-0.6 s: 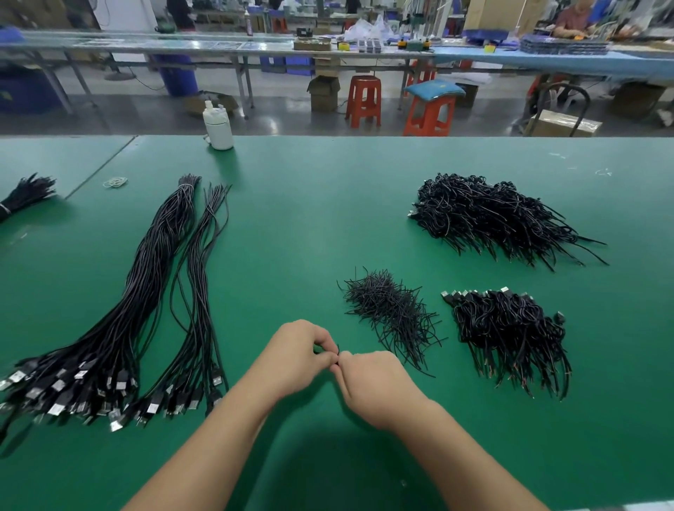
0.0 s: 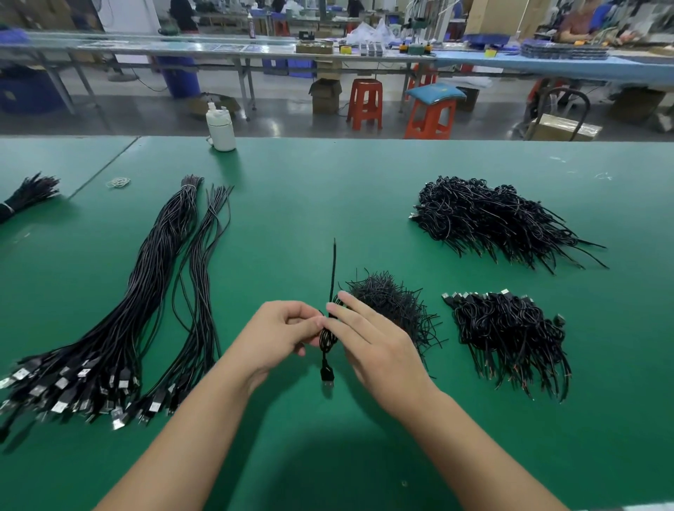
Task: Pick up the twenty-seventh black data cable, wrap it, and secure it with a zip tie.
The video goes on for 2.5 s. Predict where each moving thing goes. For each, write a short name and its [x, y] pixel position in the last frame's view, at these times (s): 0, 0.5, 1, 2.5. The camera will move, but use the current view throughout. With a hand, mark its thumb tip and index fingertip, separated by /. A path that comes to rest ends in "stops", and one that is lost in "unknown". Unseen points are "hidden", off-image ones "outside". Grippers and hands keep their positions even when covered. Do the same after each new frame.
coiled black USB cable: [327, 337] [340, 316] [345, 310] [363, 336]
left hand: [322, 322]/[324, 326] [323, 310]/[325, 316] [325, 309]/[326, 314] [342, 329]/[351, 324]
right hand: [352, 333]/[328, 314] [341, 310]/[341, 305] [340, 323]/[332, 307] [358, 329]/[353, 345]

